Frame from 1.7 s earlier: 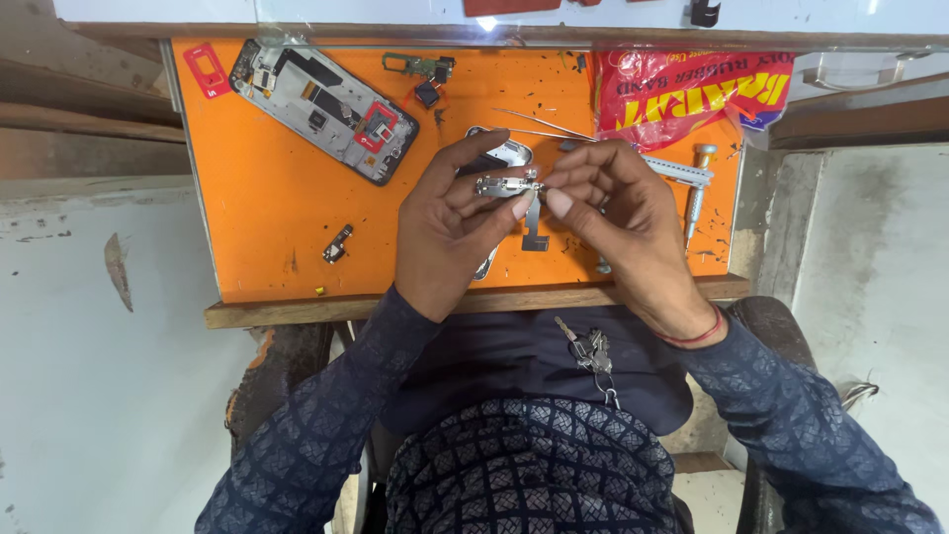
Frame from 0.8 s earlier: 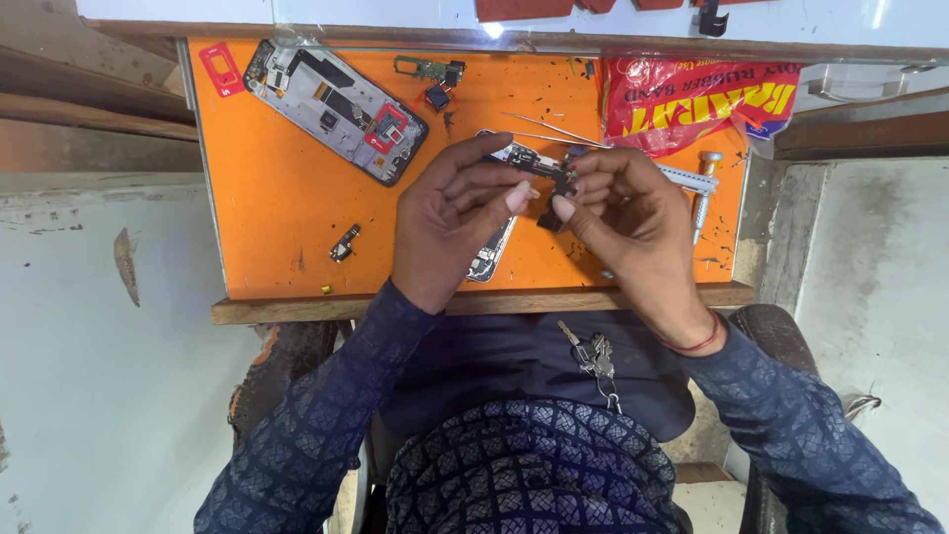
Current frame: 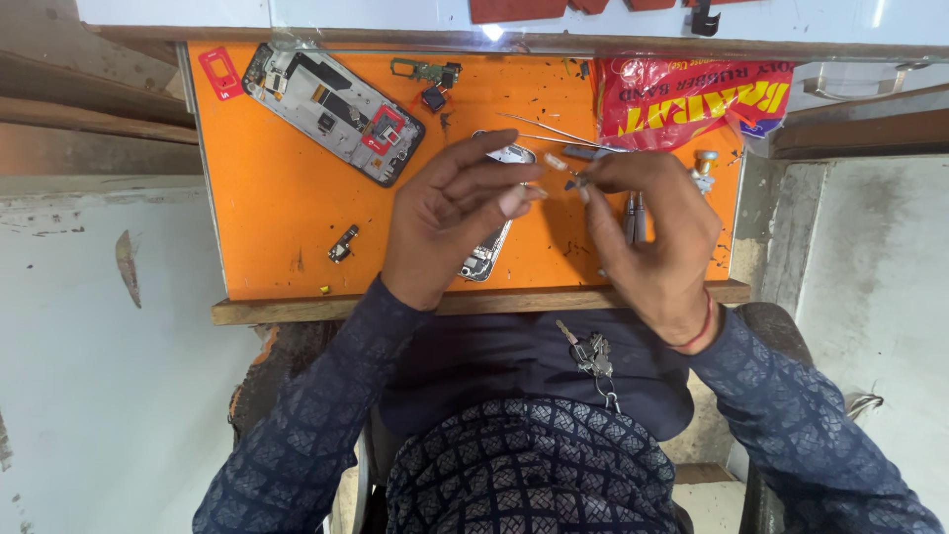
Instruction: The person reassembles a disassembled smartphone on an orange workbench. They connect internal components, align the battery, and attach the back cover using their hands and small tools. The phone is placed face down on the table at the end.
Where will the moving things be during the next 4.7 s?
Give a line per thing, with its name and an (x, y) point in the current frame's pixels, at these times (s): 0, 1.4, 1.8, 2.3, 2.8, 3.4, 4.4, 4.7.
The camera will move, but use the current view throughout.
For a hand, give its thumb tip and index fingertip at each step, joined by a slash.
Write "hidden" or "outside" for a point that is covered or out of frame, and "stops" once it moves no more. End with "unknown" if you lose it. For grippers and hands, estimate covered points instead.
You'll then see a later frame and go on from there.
open silver phone housing with black battery: (488, 211) (481, 187) stops
black charging port flex cable assembly: (572, 175) (557, 226) (570, 171) (552, 154) (547, 159) (540, 164) (516, 153) (535, 164)
left hand: (513, 203)/(506, 140) (492, 244)/(473, 143) (493, 243)/(479, 143) (500, 240)/(483, 146) (500, 242)/(488, 147) (512, 211)/(513, 186) (515, 198)/(514, 186) (520, 205)/(517, 189)
right hand: (590, 189)/(600, 172) (588, 224)/(583, 221) (575, 192)/(607, 162) (556, 184)/(570, 157) (549, 186)/(564, 159) (550, 192)/(558, 158) (540, 212)/(538, 200) (544, 213)/(546, 203)

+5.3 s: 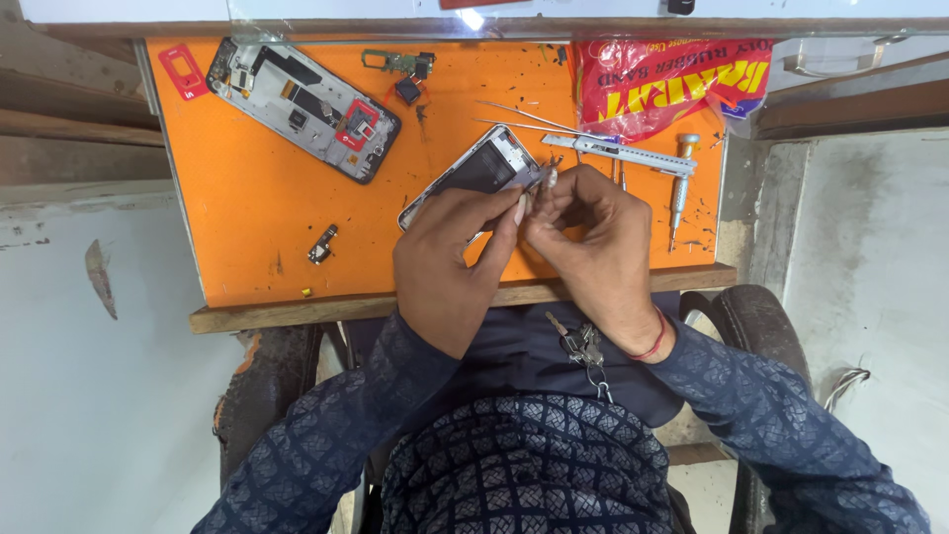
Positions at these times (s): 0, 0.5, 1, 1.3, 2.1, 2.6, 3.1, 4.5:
black charging port flex cable assembly: (543, 181) (544, 184) (489, 150) (487, 150) (539, 186) (550, 188) (534, 193) (561, 156)
left hand: (514, 219)/(513, 190) (515, 221)/(513, 192) (499, 196)/(494, 179) (498, 198)/(496, 179) (517, 218)/(519, 193) (519, 216)/(523, 201) (517, 214)/(518, 190) (522, 208)/(518, 176)
right hand: (528, 215)/(538, 206) (526, 215)/(541, 210) (544, 188)/(533, 181) (529, 205)/(525, 195) (531, 212)/(552, 215) (527, 206)/(560, 214) (527, 211)/(549, 207) (553, 182)/(557, 157)

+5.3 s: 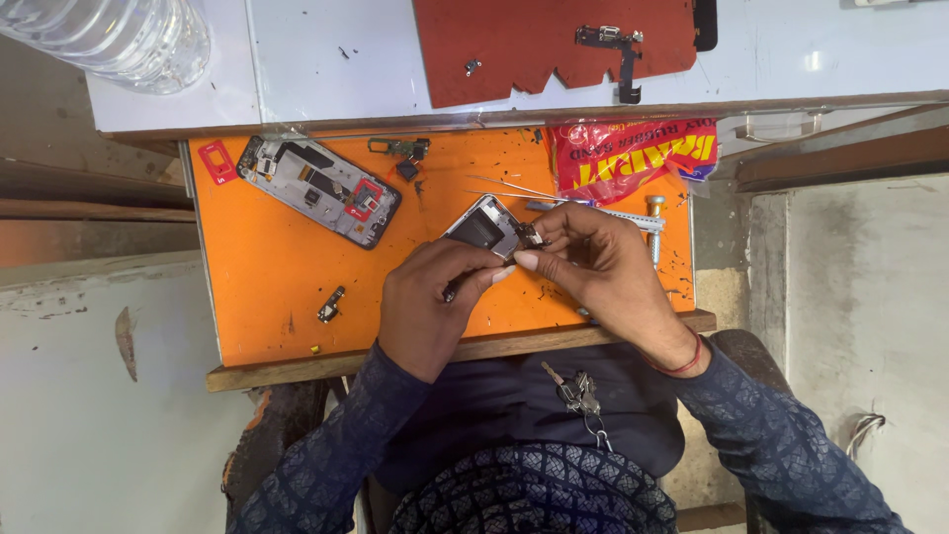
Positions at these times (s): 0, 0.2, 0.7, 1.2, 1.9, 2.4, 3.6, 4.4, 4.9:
open silver phone housing with black battery: (467, 245) (467, 245) (466, 258) (462, 263) (465, 259) (469, 258) (487, 240) stops
black charging port flex cable assembly: (526, 239) (526, 240) (535, 226) (526, 225) (525, 229) (525, 229) (522, 215) (522, 201) (509, 202)
left hand: (498, 272)/(493, 262) (499, 274)/(491, 265) (509, 301)/(491, 238) (480, 304)/(445, 237) (472, 302)/(457, 250) (472, 303)/(455, 262) (463, 280)/(503, 238) (498, 276)/(502, 223) (490, 297)/(513, 227)
right hand: (525, 261)/(531, 237) (524, 263)/(530, 239) (543, 239)/(539, 222) (534, 236)/(534, 224) (533, 245)/(535, 231) (532, 243)/(537, 228) (528, 238)/(533, 227) (519, 222)/(524, 200) (517, 225)/(514, 190)

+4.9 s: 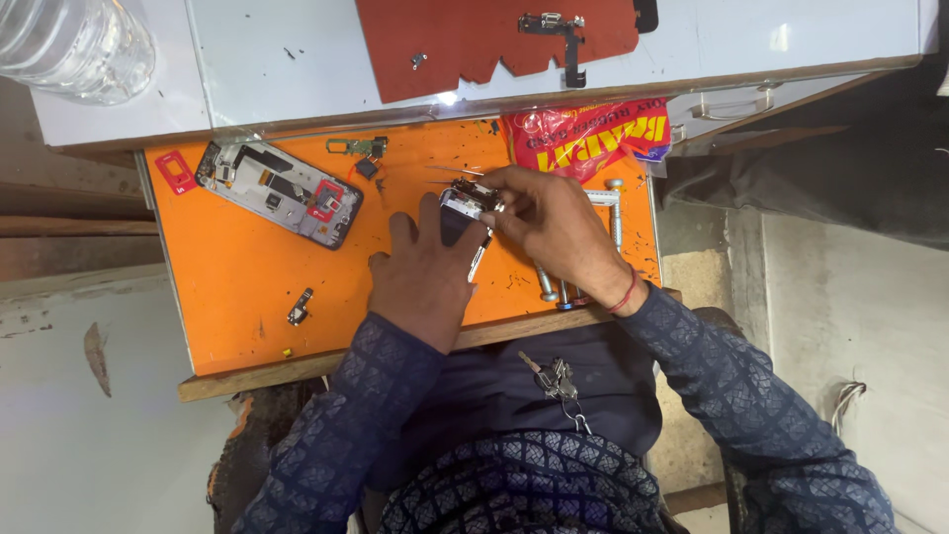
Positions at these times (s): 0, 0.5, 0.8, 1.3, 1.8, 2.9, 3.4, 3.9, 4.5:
open silver phone housing with black battery: (455, 240) (457, 247) (457, 246) (456, 249) (454, 252) (452, 254) (450, 264) stops
black charging port flex cable assembly: (477, 196) (479, 208) (482, 207) (479, 206) (477, 207) (480, 214) (476, 227) stops
left hand: (467, 291)/(483, 221) (461, 285)/(483, 232) (465, 287)/(486, 227) (465, 289)/(484, 226) (456, 288)/(482, 227) (465, 299)/(481, 238) (466, 299)/(448, 227) (470, 305)/(422, 230) (474, 309)/(427, 251)
right hand: (487, 218)/(481, 184) (495, 230)/(484, 200) (499, 229)/(489, 204) (491, 229)/(492, 202) (498, 235)/(493, 208) (496, 241)/(492, 216) (485, 249)/(495, 233) (478, 253)/(488, 235) (483, 252)/(501, 241)

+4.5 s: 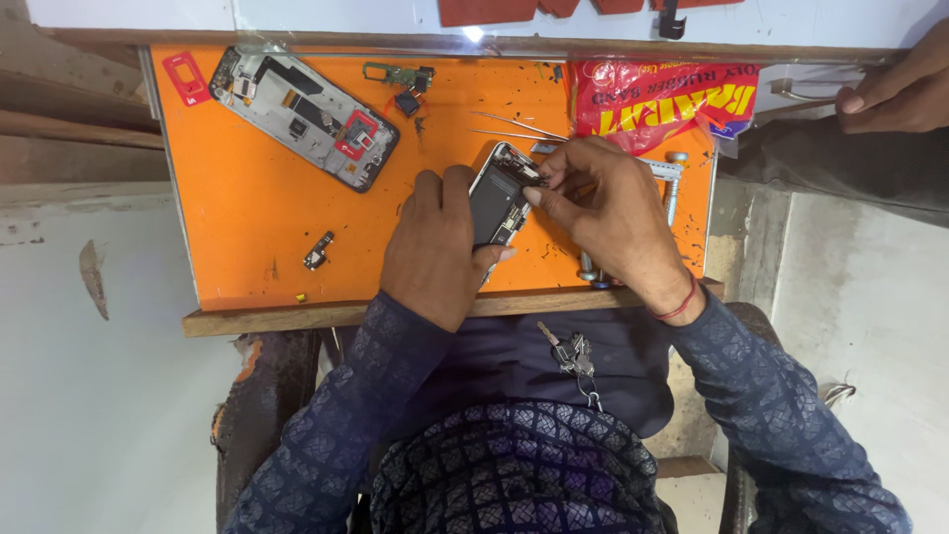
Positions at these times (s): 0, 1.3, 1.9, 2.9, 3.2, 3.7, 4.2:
black charging port flex cable assembly: (522, 168) (523, 158) (530, 143) (525, 138) (528, 145) (523, 144) (515, 139)
left hand: (507, 256)/(465, 183) (505, 221)/(482, 171) (513, 222)/(491, 152) (509, 218)/(487, 145) (508, 220)/(490, 152) (508, 220)/(488, 151) (505, 217)/(480, 147)
right hand: (528, 194)/(551, 183) (531, 187)/(544, 167) (541, 177)/(559, 147) (560, 151)/(564, 122) (555, 147)/(554, 133) (551, 152)/(561, 125) (541, 173)/(534, 151)

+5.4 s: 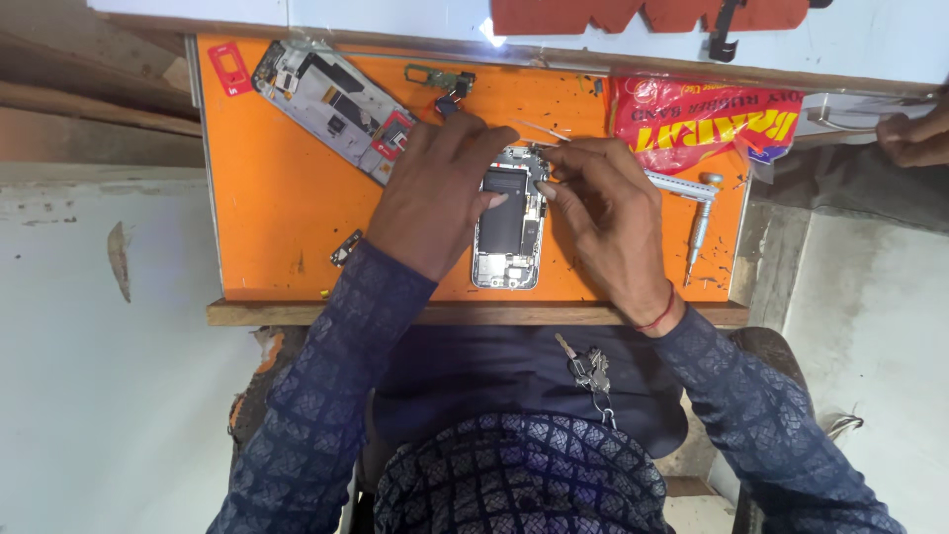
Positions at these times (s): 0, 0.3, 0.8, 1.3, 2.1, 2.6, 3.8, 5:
left hand: (496, 206)/(511, 135) (497, 206)/(510, 140) (493, 204)/(509, 146) (496, 208)/(498, 144) (500, 207)/(492, 144) (500, 206)/(491, 147) (501, 207)/(493, 154) (497, 216)/(495, 157)
right hand: (547, 189)/(548, 155) (544, 188)/(542, 150) (546, 186)/(547, 153) (544, 187)/(537, 139) (529, 177)/(516, 144) (531, 167)/(515, 145) (528, 185)/(519, 148) (532, 194)/(520, 161)

